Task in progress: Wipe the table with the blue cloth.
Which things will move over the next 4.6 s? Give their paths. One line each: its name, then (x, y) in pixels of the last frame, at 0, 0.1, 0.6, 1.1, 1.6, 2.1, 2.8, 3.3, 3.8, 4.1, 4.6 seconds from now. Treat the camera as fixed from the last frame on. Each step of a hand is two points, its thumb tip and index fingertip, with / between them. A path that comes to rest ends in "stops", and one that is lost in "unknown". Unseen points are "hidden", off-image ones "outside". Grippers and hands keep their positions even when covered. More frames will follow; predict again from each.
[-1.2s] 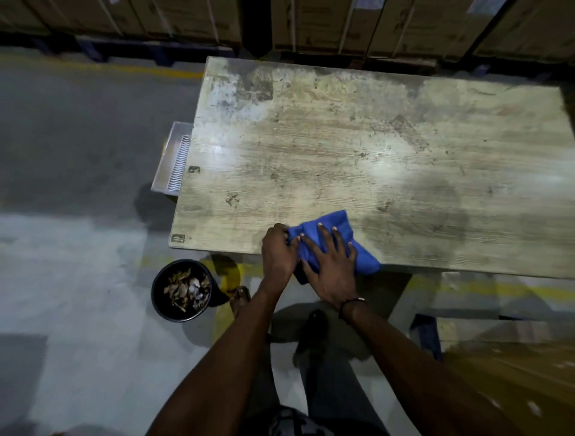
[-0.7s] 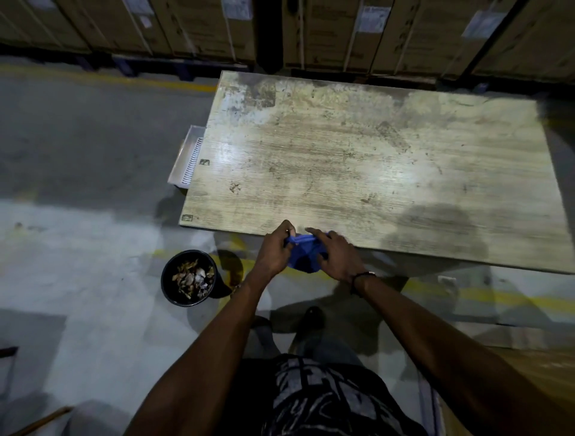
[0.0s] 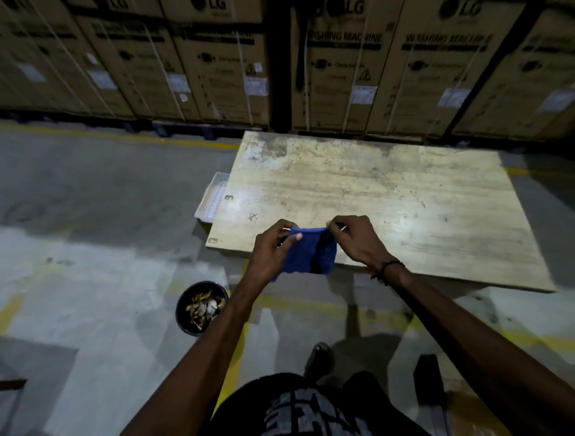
blue cloth: (310, 250) (312, 241) (317, 235) (315, 192) (322, 140) (306, 129) (274, 113) (217, 151) (157, 204) (158, 190) (174, 167)
left hand: (299, 232)/(296, 235) (299, 231)/(297, 232) (297, 232)/(305, 230) (306, 159)/(302, 153) (305, 81)/(297, 84) (314, 100)/(300, 80) (271, 108)/(239, 45) (218, 174)/(187, 103) (150, 210)/(130, 167) (149, 197)/(141, 164) (167, 172)/(168, 153)
right hand: (331, 222)/(330, 236) (330, 216)/(331, 228) (341, 218)/(337, 210) (365, 154)/(344, 150) (370, 59)/(349, 31) (332, 76)/(328, 55) (288, 123)/(285, 54) (246, 185)/(219, 85) (183, 222)/(170, 174) (173, 195)/(171, 172) (187, 179)/(186, 159)

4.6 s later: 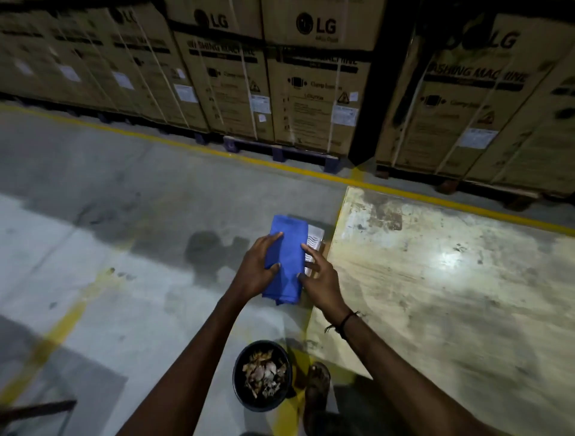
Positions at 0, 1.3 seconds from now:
blue cloth: (287, 259) (300, 252)
left hand: (279, 266)/(280, 236) (296, 258)/(301, 248)

